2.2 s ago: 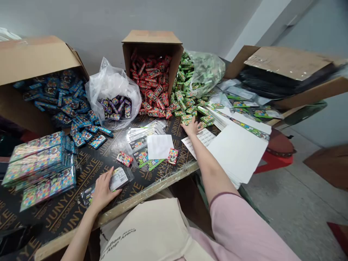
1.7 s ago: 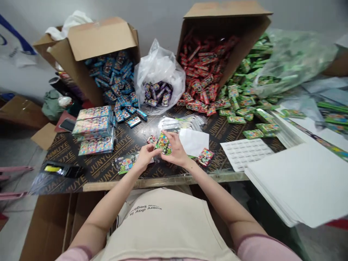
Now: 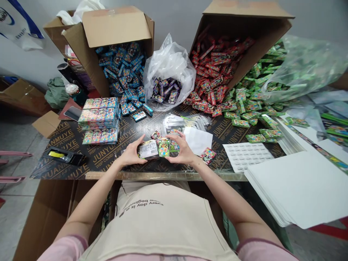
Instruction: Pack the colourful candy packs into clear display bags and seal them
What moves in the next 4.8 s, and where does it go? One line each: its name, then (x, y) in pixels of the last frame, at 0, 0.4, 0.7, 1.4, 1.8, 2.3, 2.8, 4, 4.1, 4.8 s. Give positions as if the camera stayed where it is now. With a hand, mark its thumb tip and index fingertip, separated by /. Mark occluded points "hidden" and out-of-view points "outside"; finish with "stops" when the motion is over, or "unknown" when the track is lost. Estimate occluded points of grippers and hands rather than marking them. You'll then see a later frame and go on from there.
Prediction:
clear display bag with printed card: (142, 151) (143, 151) (145, 153) (160, 151) (163, 153) (166, 154) (167, 156) (162, 148) stops
small white label sheet: (198, 141) (198, 141) (198, 141) (198, 141) (198, 141) (198, 141) (198, 141) (192, 146) (194, 143) (189, 142)
left hand: (145, 160)/(144, 134) (146, 161)/(146, 134) (147, 163)/(148, 137) (152, 138)/(155, 140) (155, 136)/(156, 133) (164, 139)/(162, 137) (166, 142)/(167, 145) (191, 148)/(191, 144) (190, 149)/(187, 143) (184, 148)/(181, 144)
right hand: (166, 157)/(164, 138) (171, 155)/(168, 133) (167, 158)/(162, 137) (167, 130)/(163, 130) (170, 133)/(170, 129) (171, 137)/(170, 136) (175, 141)/(171, 141) (207, 137)/(208, 137) (210, 134)/(212, 133) (205, 138)/(206, 134)

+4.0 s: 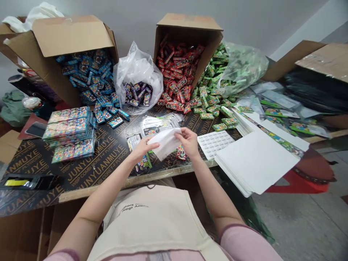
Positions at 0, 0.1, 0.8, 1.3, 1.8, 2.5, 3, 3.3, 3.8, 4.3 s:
small white label sheet: (165, 143) (167, 141) (163, 140) (157, 135) (158, 134) (160, 137) (160, 137) (155, 140) (156, 134) (159, 134)
left hand: (161, 145)/(162, 142) (160, 147)/(160, 141) (156, 147)/(154, 143) (150, 143)/(151, 150) (151, 143)/(146, 153) (149, 142)/(147, 153) (150, 142)/(148, 153) (149, 142)/(150, 149) (152, 144)/(155, 148) (153, 144)/(152, 153)
right hand: (175, 133)/(176, 133) (177, 130)/(179, 128) (174, 134)/(175, 130) (151, 146)/(150, 145) (153, 146)/(152, 148) (152, 147)/(152, 148) (152, 147)/(150, 146) (155, 145)/(155, 134) stops

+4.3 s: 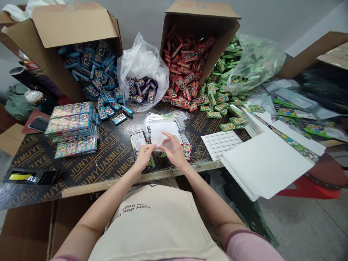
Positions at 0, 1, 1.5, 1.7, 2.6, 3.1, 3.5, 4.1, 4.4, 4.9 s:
clear display bag with printed card: (141, 149) (141, 149) (142, 151) (142, 152) (143, 155) (145, 156) (143, 157) (144, 158) (132, 137) (132, 156)
small white label sheet: (165, 133) (166, 135) (166, 125) (169, 122) (195, 123) stops
left hand: (157, 144)/(156, 153) (159, 141)/(160, 151) (139, 133)/(138, 133) (139, 133)/(137, 132) (142, 138)/(142, 138) (142, 142)/(145, 143) (141, 143)/(142, 142) (146, 143)/(143, 140) (116, 129)/(115, 128) (134, 148)/(130, 137)
right hand: (162, 145)/(161, 133) (167, 143)/(174, 130) (172, 131)/(181, 119) (157, 129)/(165, 113) (147, 132)/(161, 110) (156, 132)/(172, 111) (140, 138)/(141, 112) (144, 135)/(151, 115) (158, 129)/(166, 120) (141, 147)/(144, 124)

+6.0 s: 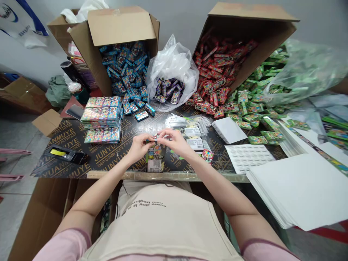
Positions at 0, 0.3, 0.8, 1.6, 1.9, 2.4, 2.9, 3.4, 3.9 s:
clear display bag with printed card: (156, 155) (156, 155) (156, 155) (99, 138) stops
small white label sheet: (229, 130) (229, 130) (229, 130) (235, 123) (190, 150) (179, 156) (177, 151) (173, 159) (176, 161)
left hand: (155, 143)/(155, 143) (155, 143)/(153, 144) (158, 150)/(154, 143) (124, 137)/(122, 128) (173, 144)/(171, 134) (172, 145)/(166, 151) (168, 144)/(165, 147) (169, 147)/(168, 147) (168, 142)/(165, 148)
right hand: (158, 138)/(161, 140) (153, 140)/(157, 142) (158, 139)/(159, 135) (232, 131)/(228, 132) (189, 151)/(186, 152) (185, 146)/(189, 152) (185, 145)/(185, 149) (179, 147)/(182, 151) (172, 143)/(172, 142)

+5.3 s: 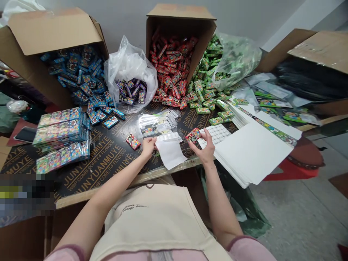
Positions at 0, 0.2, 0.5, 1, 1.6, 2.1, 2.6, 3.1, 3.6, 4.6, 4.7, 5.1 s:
small white label sheet: (170, 152) (177, 152) (186, 148) stops
red candy pack: (193, 136) (179, 142) (179, 143) stops
clear display bag with printed card: (159, 141) (159, 141) (159, 141) (150, 143) (124, 161) (117, 165) (122, 163) (130, 151) (133, 154) (132, 160) stops
left hand: (158, 136)/(156, 142) (169, 136)/(167, 141) (142, 146)/(140, 139) (130, 142)/(129, 134) (122, 151)/(135, 150) (122, 160)/(131, 153) (119, 153)/(122, 160) (124, 153)/(124, 155) (130, 151)/(132, 146) (128, 150)/(129, 151) (128, 154)/(131, 155) (131, 153)/(135, 153)
right hand: (188, 142)/(201, 129) (178, 145)/(184, 135) (166, 143)/(169, 131) (142, 135)/(146, 134) (124, 140)/(126, 131) (127, 157)/(124, 147) (122, 146)/(124, 146) (130, 156)/(130, 151) (140, 133)/(134, 137) (136, 147)/(134, 147) (138, 149)/(135, 150) (141, 156)/(138, 147)

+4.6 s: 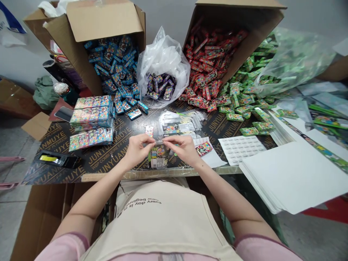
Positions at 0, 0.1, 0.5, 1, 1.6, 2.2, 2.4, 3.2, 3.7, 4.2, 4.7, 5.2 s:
clear display bag with printed card: (158, 154) (159, 155) (158, 155) (134, 143) (128, 151) (125, 152) (127, 152) (132, 150) (137, 151) stops
blue candy pack: (134, 114) (134, 114) (134, 114) (134, 114) (134, 123) (153, 143) (158, 142) hidden hidden hidden hidden hidden
left hand: (156, 144)/(156, 145) (155, 148)/(158, 149) (158, 148)/(161, 148) (116, 143)/(113, 140) (127, 134)/(129, 132) (148, 148)/(142, 131) (142, 160)/(143, 139) (144, 157)/(140, 132) (147, 158)/(147, 137) stops
right hand: (164, 143)/(161, 143) (166, 145)/(163, 145) (168, 153)/(164, 143) (132, 130)/(132, 129) (131, 127)/(134, 112) (155, 149)/(152, 130) (159, 148)/(157, 134) (152, 147)/(152, 133) (156, 98)/(157, 81) (154, 94)/(153, 78) (155, 89)/(150, 82) (153, 122)/(152, 114)

